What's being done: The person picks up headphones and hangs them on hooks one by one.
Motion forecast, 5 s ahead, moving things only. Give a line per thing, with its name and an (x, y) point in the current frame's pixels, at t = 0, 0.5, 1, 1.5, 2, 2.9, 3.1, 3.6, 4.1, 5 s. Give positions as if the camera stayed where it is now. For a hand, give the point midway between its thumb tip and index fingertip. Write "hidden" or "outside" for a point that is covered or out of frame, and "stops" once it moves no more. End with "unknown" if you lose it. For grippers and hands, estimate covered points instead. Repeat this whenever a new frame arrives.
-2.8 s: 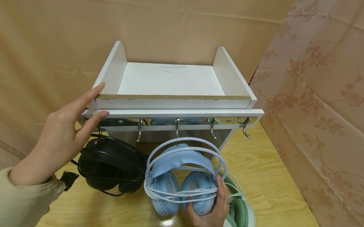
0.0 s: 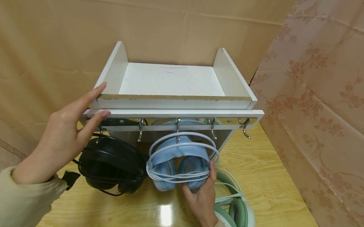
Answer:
right hand: (198, 172) (199, 171) (200, 172) (201, 170) (200, 169) (205, 170) (205, 170) (205, 169) (204, 174) (215, 184)

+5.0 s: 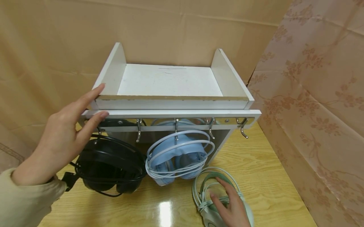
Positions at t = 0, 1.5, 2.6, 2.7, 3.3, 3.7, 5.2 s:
right hand: (214, 184) (233, 195) (237, 199) (237, 199) (237, 198) (239, 200) (242, 204)

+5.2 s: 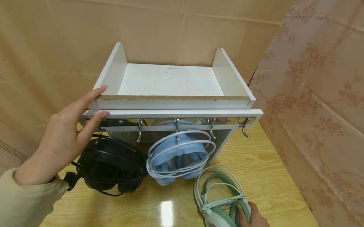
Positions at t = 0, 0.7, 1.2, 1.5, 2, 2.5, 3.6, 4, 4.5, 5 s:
mint green headphones: (222, 201) (224, 199) (224, 197) (224, 197) (226, 195) (226, 194) (231, 190) (232, 189) (234, 187) (239, 186)
right hand: (243, 204) (247, 205) (247, 203) (247, 202) (249, 201) (248, 201) (254, 198) (255, 197) (257, 197) (263, 197)

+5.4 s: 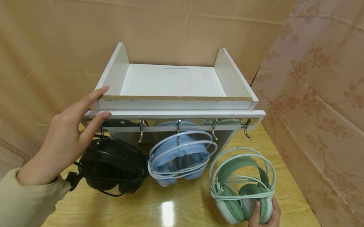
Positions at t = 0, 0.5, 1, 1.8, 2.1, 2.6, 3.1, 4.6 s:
mint green headphones: (243, 187) (247, 185) (250, 183) (252, 181) (254, 179) (254, 178) (254, 176) (253, 164)
right hand: (267, 198) (271, 198) (273, 197) (275, 192) (276, 192) (277, 190) (276, 188) (274, 177)

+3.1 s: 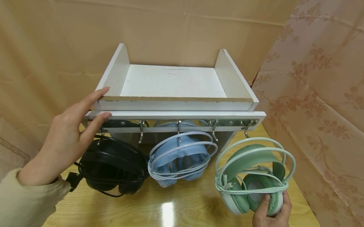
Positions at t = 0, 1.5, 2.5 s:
mint green headphones: (254, 177) (253, 165) (245, 162)
right hand: (276, 190) (274, 178) (260, 174)

